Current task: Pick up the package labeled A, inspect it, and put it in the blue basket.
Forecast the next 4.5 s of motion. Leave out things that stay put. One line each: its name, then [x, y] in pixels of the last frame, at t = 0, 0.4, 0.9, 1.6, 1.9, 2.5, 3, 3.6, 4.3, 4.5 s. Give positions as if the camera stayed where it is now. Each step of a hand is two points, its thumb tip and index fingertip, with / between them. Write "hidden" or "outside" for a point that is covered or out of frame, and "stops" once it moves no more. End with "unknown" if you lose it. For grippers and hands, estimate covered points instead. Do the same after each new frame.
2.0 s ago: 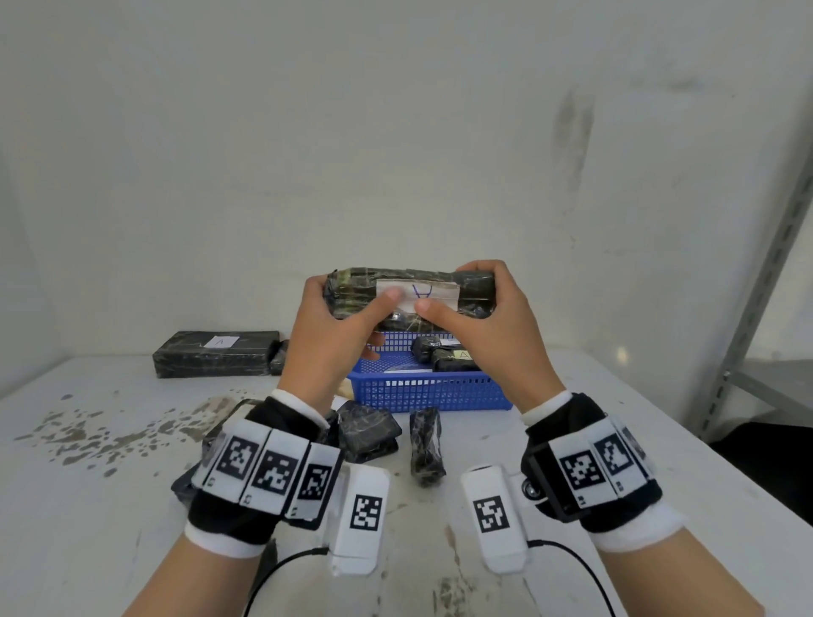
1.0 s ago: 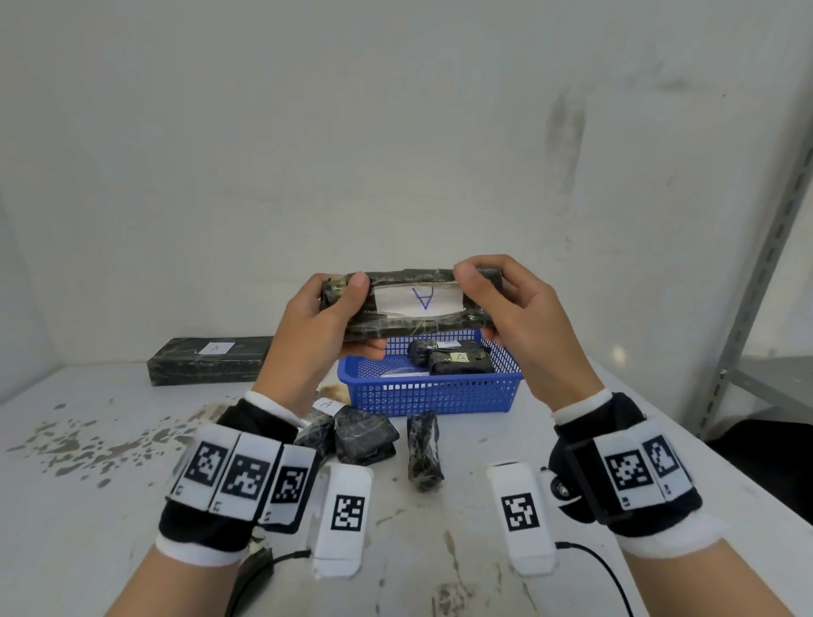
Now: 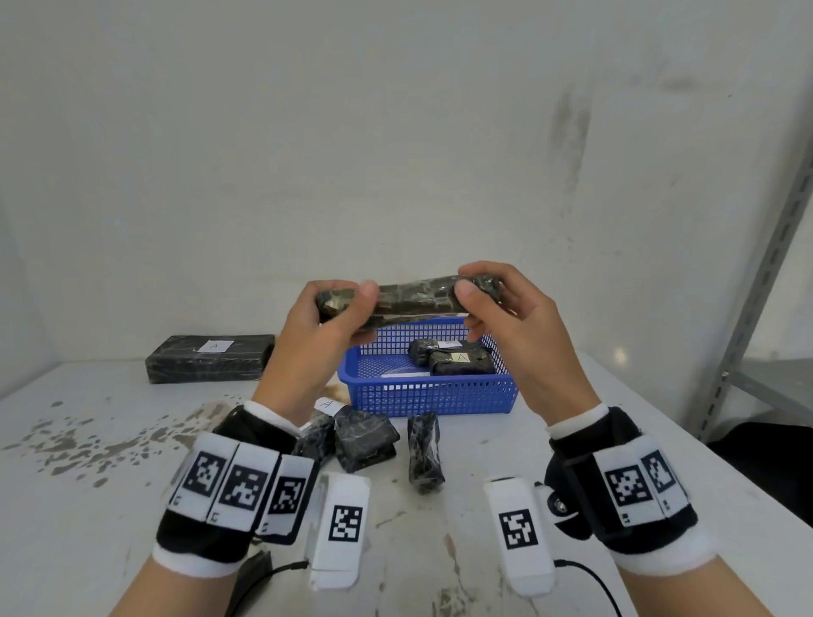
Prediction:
long olive-black wrapped package with a blue A label: [409, 300] [412, 302] [416, 306] [421, 300] [418, 302] [425, 311] [421, 307] [428, 304] [418, 306] [415, 312]
left hand: [374, 284]/[363, 287] [367, 278]/[368, 291] [400, 293]/[366, 282] [379, 295]/[366, 273] [358, 283]/[362, 283] [376, 293]/[380, 288] [411, 306]/[368, 273] [387, 280]/[370, 289] [386, 277]/[367, 294] [396, 288]/[368, 300]
right hand: [464, 284]/[457, 273] [462, 280]/[459, 280] [431, 294]/[453, 277] [471, 287]/[488, 241] [481, 280]/[482, 262] [472, 275]/[483, 274] [440, 314]/[470, 262] [452, 289]/[499, 249] [468, 284]/[468, 292] [454, 296]/[464, 296]

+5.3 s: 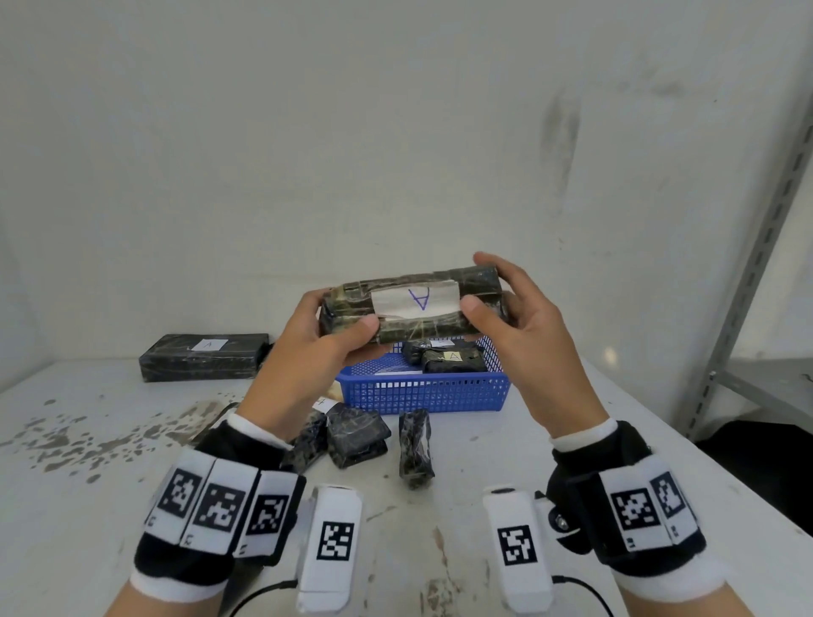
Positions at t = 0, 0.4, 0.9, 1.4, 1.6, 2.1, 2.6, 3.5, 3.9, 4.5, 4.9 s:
long olive-black wrapped package with a blue A label: [413, 305] [411, 316] [414, 324] [413, 332] [420, 327] [416, 335] [419, 335] [416, 317] [424, 335] [424, 357] [426, 345]
left hand: [372, 318]/[362, 298] [352, 294]/[360, 305] [402, 319]/[359, 301] [397, 304]/[362, 313] [360, 313]/[350, 301] [398, 319]/[406, 290] [402, 316]/[418, 303] [407, 323]/[395, 288] [407, 317]/[411, 303] [400, 303]/[414, 310] [403, 305]/[421, 306]
right hand: [468, 296]/[474, 251] [470, 286]/[463, 288] [434, 318]/[455, 300] [430, 308]/[459, 318] [443, 308]/[466, 327] [429, 322]/[419, 300] [431, 306]/[425, 305] [420, 353]/[443, 287] [431, 329]/[428, 299] [433, 311]/[426, 289] [429, 320]/[427, 294]

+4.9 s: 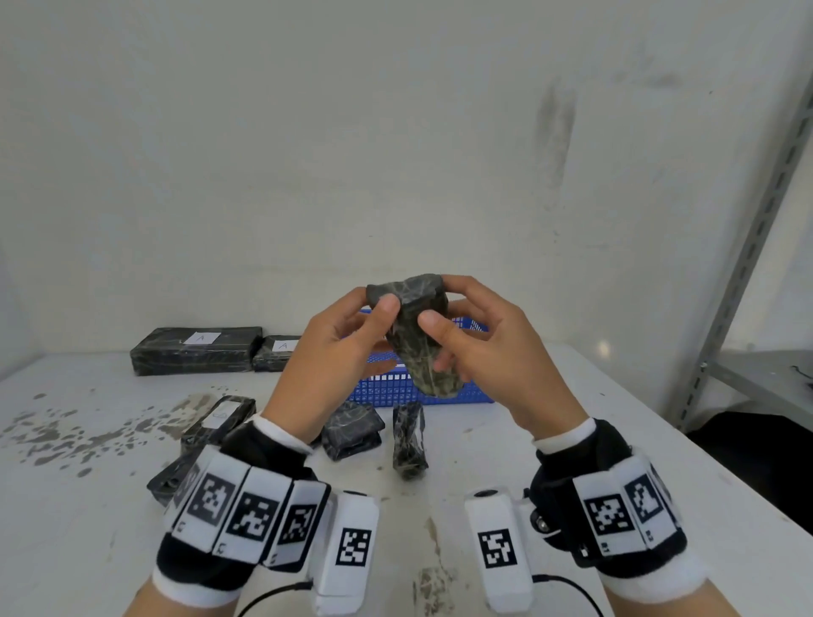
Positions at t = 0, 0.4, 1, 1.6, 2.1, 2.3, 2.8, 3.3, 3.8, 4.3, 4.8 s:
long olive-black wrapped package with a blue A label: [418, 336] [419, 324] [423, 307] [420, 333] [405, 369] [405, 364] [410, 356] [415, 312] [411, 332] [405, 337] [391, 338]
left hand: [395, 295]/[413, 296] [389, 297]/[414, 311] [411, 327]/[396, 284] [406, 316]/[402, 300] [402, 309]/[403, 309] [395, 300]/[399, 313] [389, 261]/[424, 315] [385, 330]/[373, 318] [365, 330]/[358, 315] [399, 331]/[368, 320] [386, 316]/[355, 322]
right hand: [422, 311]/[420, 285] [420, 310]/[412, 305] [420, 334]/[456, 249] [420, 313]/[432, 256] [419, 309]/[430, 290] [412, 309]/[422, 285] [419, 273]/[428, 287] [490, 262]/[486, 256] [457, 317]/[457, 281] [435, 337]/[449, 312] [444, 324]/[449, 303]

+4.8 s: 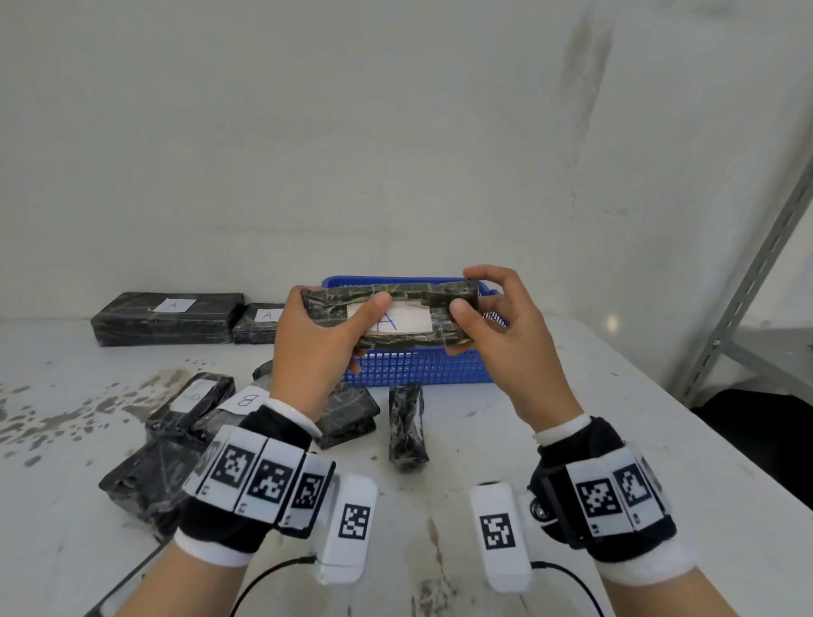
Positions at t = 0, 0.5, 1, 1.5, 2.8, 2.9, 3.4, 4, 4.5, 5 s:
long olive-black wrapped package with a blue A label: [390, 317] [440, 303] [441, 345] [443, 345] hidden hidden hidden hidden hidden hidden
small black plastic-wrapped package with an A label: [406, 427] [406, 427] [406, 427] [406, 427] [374, 300] [373, 292] [358, 286] [352, 280] [345, 271] [348, 279]
left hand: [385, 290]/[346, 295] [344, 294]/[322, 282] [341, 323]/[323, 304] [340, 323]/[317, 302] [353, 322]/[334, 302] [351, 311]/[336, 290] [327, 294]/[323, 268] [333, 275]/[321, 258] [327, 255]/[311, 251] [330, 258]/[313, 257]
right hand: [455, 301]/[462, 275] [482, 294]/[486, 286] [487, 335]/[494, 327] [486, 325]/[489, 329] [412, 289]/[407, 272] [410, 295]/[407, 267] [398, 297]/[393, 264] [378, 283]/[389, 253] [359, 273]/[381, 245] [376, 251]/[379, 249]

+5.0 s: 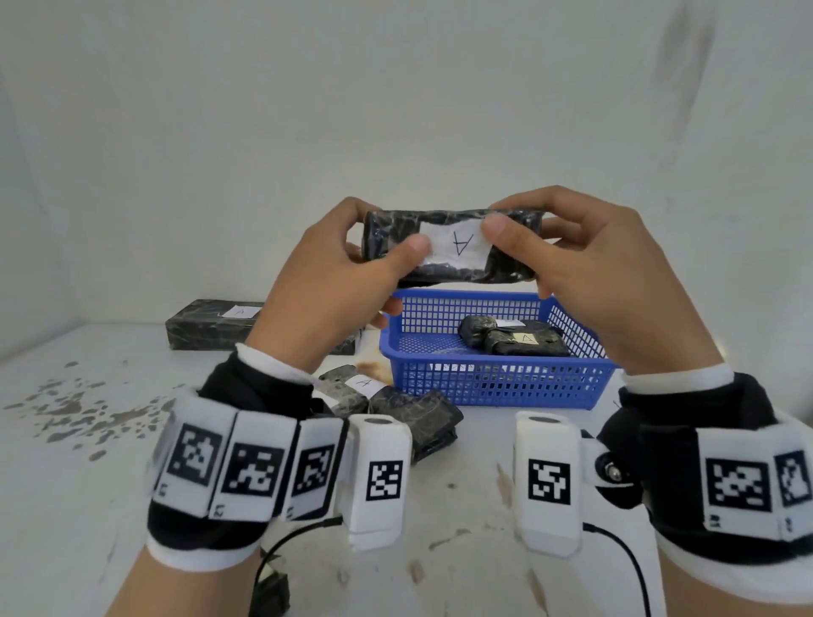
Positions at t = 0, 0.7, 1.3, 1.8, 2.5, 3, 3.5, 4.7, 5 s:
small black plastic-wrapped package with an A label: [452, 246] [443, 219] [444, 226] [449, 238] [440, 230] [456, 235] [462, 232] [440, 228] [441, 231]
left hand: [430, 225]/[406, 229] [434, 217]/[398, 199] [419, 206]/[398, 215] [430, 222]/[403, 206] [418, 233]/[400, 190] [416, 212]/[422, 213] [441, 214]/[424, 210] [423, 219]/[403, 216] [424, 227]/[399, 205]
right hand: [486, 214]/[487, 214] [499, 212]/[500, 169] [489, 209]/[488, 192] [469, 227]/[488, 212] [484, 202]/[531, 130] [512, 201]/[503, 203] [483, 213]/[508, 211] [482, 215]/[486, 180] [465, 234]/[476, 191]

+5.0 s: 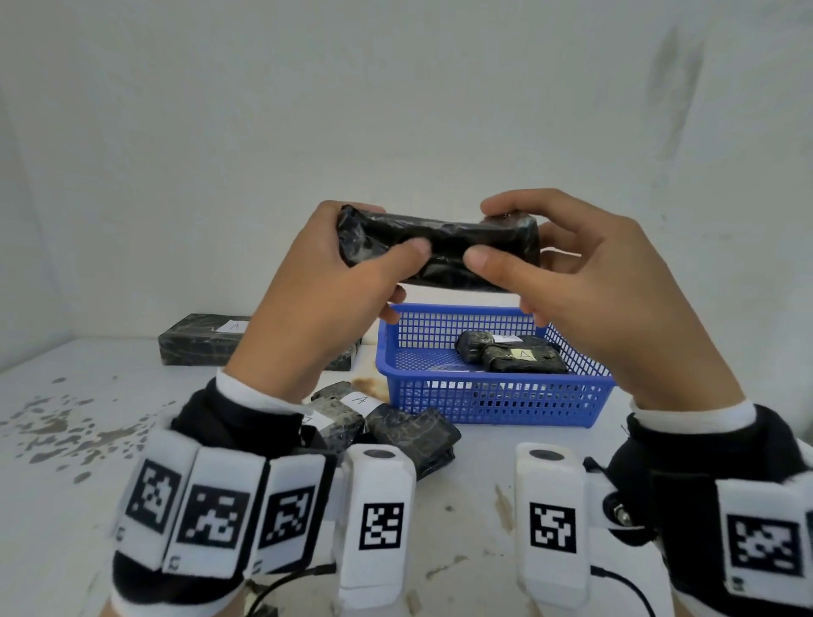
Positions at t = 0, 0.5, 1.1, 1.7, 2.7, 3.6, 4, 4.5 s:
small black plastic-wrapped package with an A label: [438, 249] [443, 244] [454, 247] [455, 262] [439, 267] [432, 271] [435, 256] [445, 274]
left hand: [421, 246]/[397, 223] [402, 225]/[385, 206] [411, 219]/[417, 235] [443, 223]/[425, 235] [447, 272]/[442, 194] [423, 238]/[414, 217] [420, 235]/[417, 220] [424, 223]/[424, 243]
right hand: [463, 254]/[474, 211] [483, 224]/[495, 149] [461, 258]/[484, 220] [469, 245]/[484, 249] [459, 246]/[438, 213] [426, 295]/[438, 243] [427, 310]/[459, 198] [438, 280]/[457, 259]

